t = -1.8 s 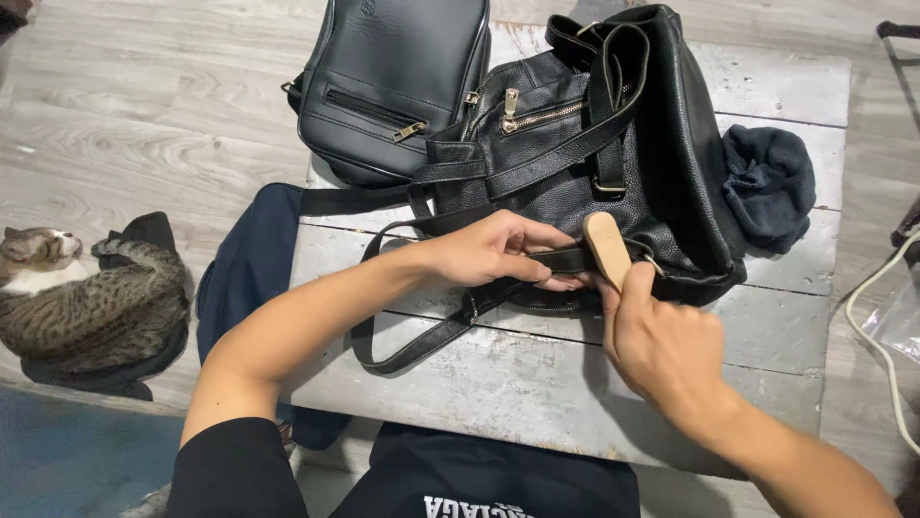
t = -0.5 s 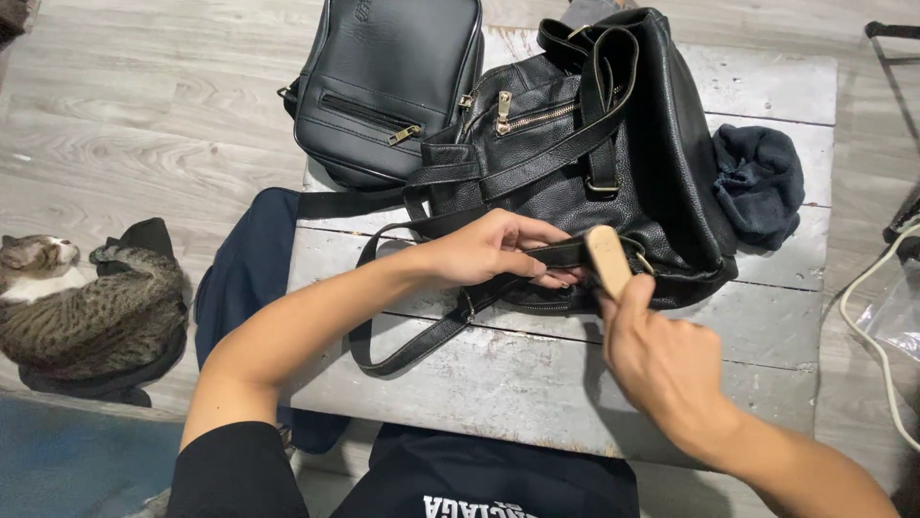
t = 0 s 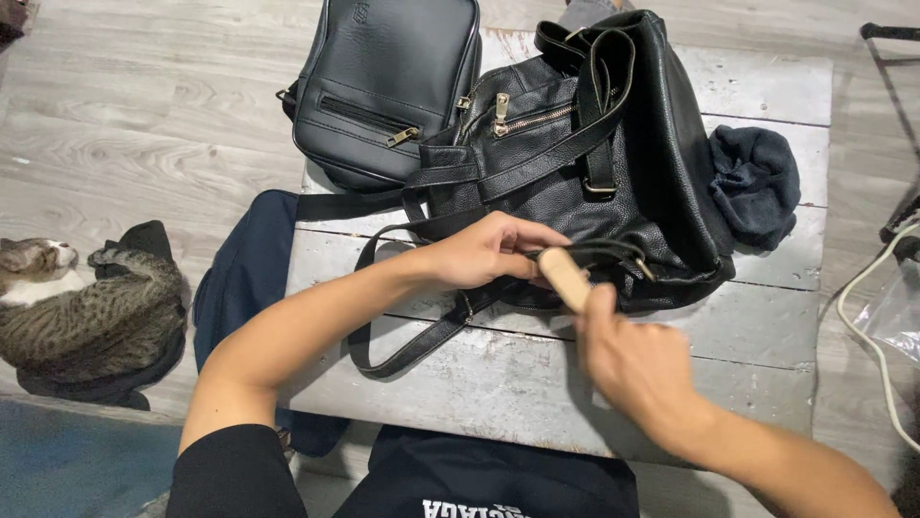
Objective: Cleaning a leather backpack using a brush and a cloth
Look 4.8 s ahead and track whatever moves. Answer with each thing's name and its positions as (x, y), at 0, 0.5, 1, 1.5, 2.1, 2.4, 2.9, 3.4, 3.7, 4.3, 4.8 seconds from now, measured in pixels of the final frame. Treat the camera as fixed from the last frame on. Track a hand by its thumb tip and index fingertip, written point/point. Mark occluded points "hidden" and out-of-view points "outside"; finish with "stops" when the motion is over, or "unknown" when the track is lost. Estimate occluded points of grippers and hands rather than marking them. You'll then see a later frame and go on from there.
wooden-handled brush: (569, 283) (586, 267) (598, 265) (575, 276) (666, 225) (664, 231) (589, 274) (619, 259) (550, 368) (547, 327) (547, 327)
dark navy cloth: (753, 186) (753, 186) (753, 186) (753, 186) (753, 186) (753, 186) (753, 186) (753, 186) (753, 186) (753, 186) (742, 153)
left hand: (541, 274)/(572, 247) (538, 269)/(574, 246) (541, 268)/(576, 244) (540, 268)/(575, 245) (533, 262)/(561, 261) (578, 266)/(566, 291) (565, 254)/(557, 285) (563, 245)/(552, 275) (566, 252)/(542, 279) (558, 258)/(559, 270) (556, 255)/(557, 269)
right hand: (581, 317)/(609, 305) (590, 304)/(622, 294) (598, 310)/(627, 296) (589, 314)/(616, 305) (640, 279)/(683, 263) (634, 278)/(695, 240) (593, 310)/(629, 306) (610, 304)/(645, 288) (568, 394)/(595, 378) (653, 315)/(663, 314) (740, 178)/(758, 127)

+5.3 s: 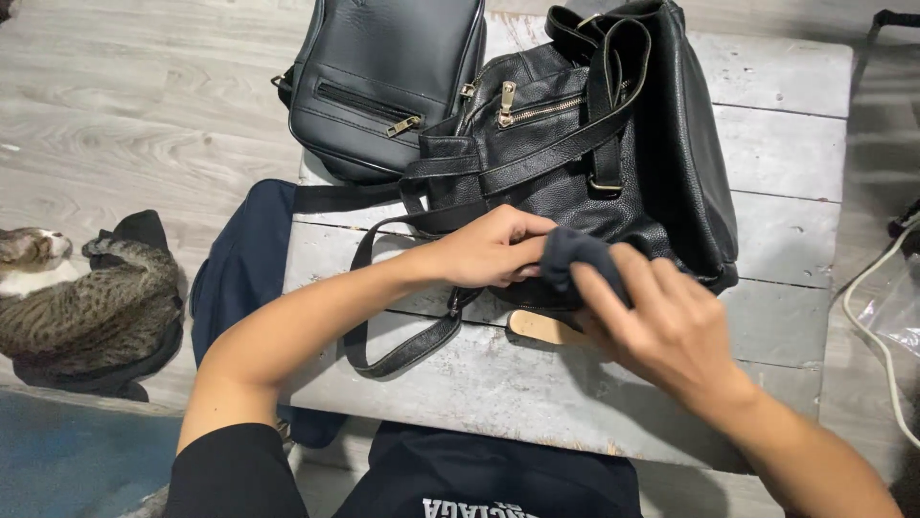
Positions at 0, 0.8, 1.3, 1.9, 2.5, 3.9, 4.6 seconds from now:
dark navy cloth: (582, 265) (592, 267) (571, 271) (592, 244) stops
left hand: (562, 243)/(574, 263) (559, 258)/(579, 267) (563, 264)/(568, 270) (552, 283)/(600, 229) (547, 288)/(592, 245) (557, 261)/(582, 234) (553, 280)/(593, 229)
right hand: (591, 290)/(581, 267) (583, 298)/(572, 274) (579, 302)/(562, 288) (594, 282)/(584, 264) (599, 274)/(592, 252) (601, 280)/(586, 266) (600, 270)/(590, 266)

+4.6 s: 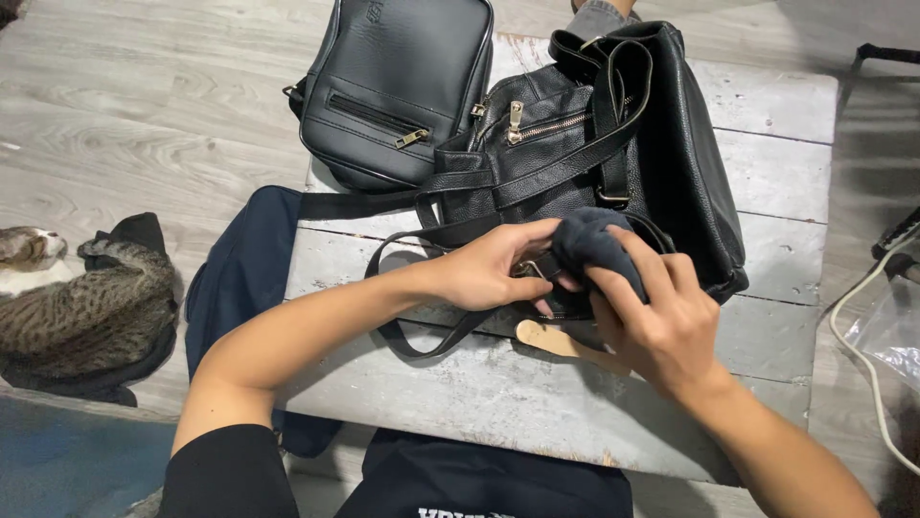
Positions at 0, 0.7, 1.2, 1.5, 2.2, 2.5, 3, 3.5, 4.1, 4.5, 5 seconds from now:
wooden-handled brush: (565, 344) (565, 344) (565, 344) (565, 344) (565, 344) (565, 344) (565, 344) (551, 338) (624, 322) (571, 310) (539, 298)
dark navy cloth: (595, 249) (596, 246) (577, 262) (575, 269) (576, 265) (804, 180) (765, 166) (764, 184) stops
left hand: (554, 290)/(592, 241) (558, 286)/(589, 223) (553, 281)/(583, 214) (551, 286)/(582, 216) (547, 279)/(584, 217) (550, 279)/(588, 230) (567, 269)/(577, 246) (562, 261)/(569, 241) (561, 320)/(571, 306) (544, 375)/(538, 381) (520, 200)/(532, 177)
right hand: (599, 280)/(590, 276) (595, 285)/(588, 286) (585, 293)/(570, 295) (572, 300)/(563, 305) (588, 303)/(571, 306) (808, 213)/(819, 202) (756, 173)/(784, 138) (536, 379)/(575, 348) (635, 362)/(623, 354) (613, 325)/(589, 299) (565, 308)/(547, 275)

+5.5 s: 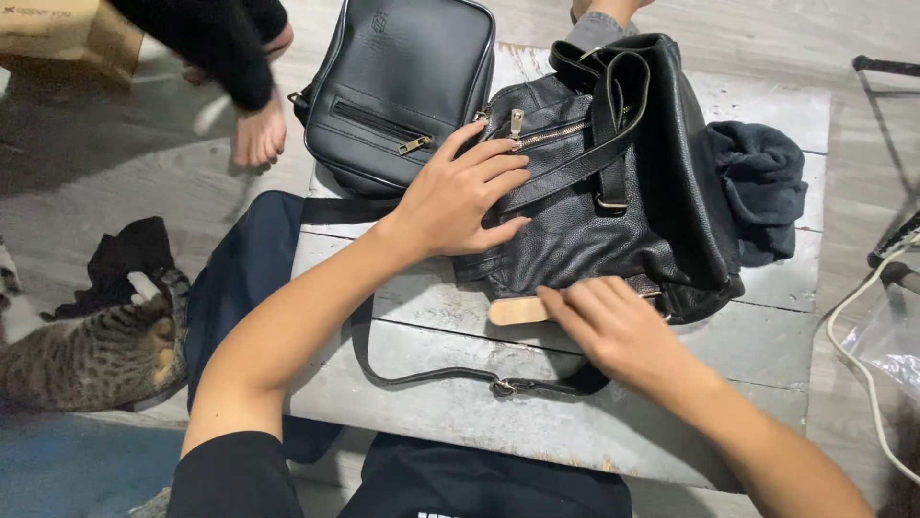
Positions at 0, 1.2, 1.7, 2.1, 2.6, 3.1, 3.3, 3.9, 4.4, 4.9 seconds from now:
wooden-handled brush: (529, 309) (538, 303) (534, 300) (556, 305) (571, 304) (592, 305) (601, 306) (624, 304) (644, 306) (624, 292)
right hand: (571, 311)/(550, 296) (574, 319)/(566, 302) (569, 311)/(557, 294) (598, 326)/(578, 290) (609, 329)/(594, 295) (618, 329)/(613, 312) (614, 341)/(617, 300) (645, 350)/(640, 294) (653, 344)/(662, 288) (629, 343)/(629, 282)

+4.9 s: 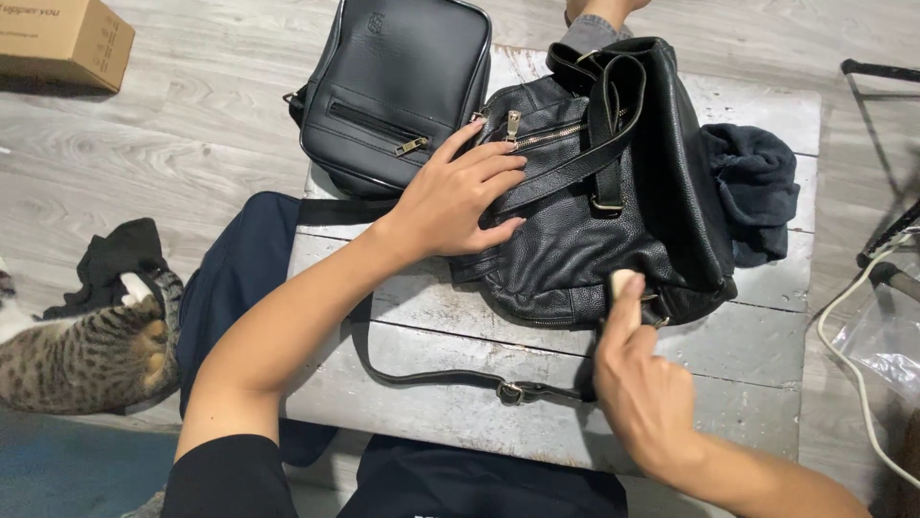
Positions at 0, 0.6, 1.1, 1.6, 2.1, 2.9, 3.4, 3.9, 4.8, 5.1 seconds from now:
wooden-handled brush: (622, 291) (559, 310) (559, 286) (528, 279) (552, 298) (642, 299) (582, 319) (589, 293) (735, 200) (680, 268)
left hand: (523, 221)/(522, 174) (527, 220)/(525, 172) (527, 219)/(527, 174) (524, 221)/(522, 178) (526, 221)/(526, 173) (525, 221)/(524, 175) (527, 221)/(526, 173) (527, 221)/(526, 173) (553, 341)/(548, 318) (523, 375)/(530, 367)
right hand: (628, 341)/(627, 281) (589, 365)/(564, 298) (571, 335)/(561, 279) (543, 323)/(523, 275) (593, 351)/(557, 281) (646, 346)/(642, 280) (614, 366)/(590, 302) (603, 349)/(589, 283) (718, 241)/(729, 199) (675, 300)/(701, 279)

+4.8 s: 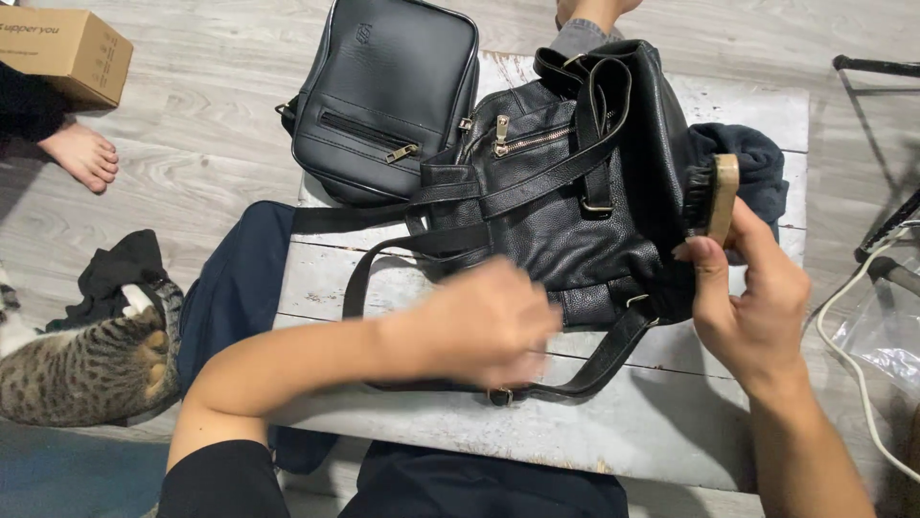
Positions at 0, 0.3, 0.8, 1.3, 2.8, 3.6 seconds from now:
wooden-handled brush: (716, 201) (666, 269) (641, 312) (651, 277) (681, 234) (659, 236)
left hand: (541, 344)/(536, 321) (515, 378)/(522, 370) (528, 315)/(534, 302) (492, 160)/(486, 143) (620, 234)/(661, 181) (515, 135)/(473, 113)
right hand: (700, 242)/(710, 200) (663, 301)/(687, 280) (646, 353)/(660, 318) (648, 269)/(675, 268) (664, 295)/(701, 234) (651, 262)/(693, 241)

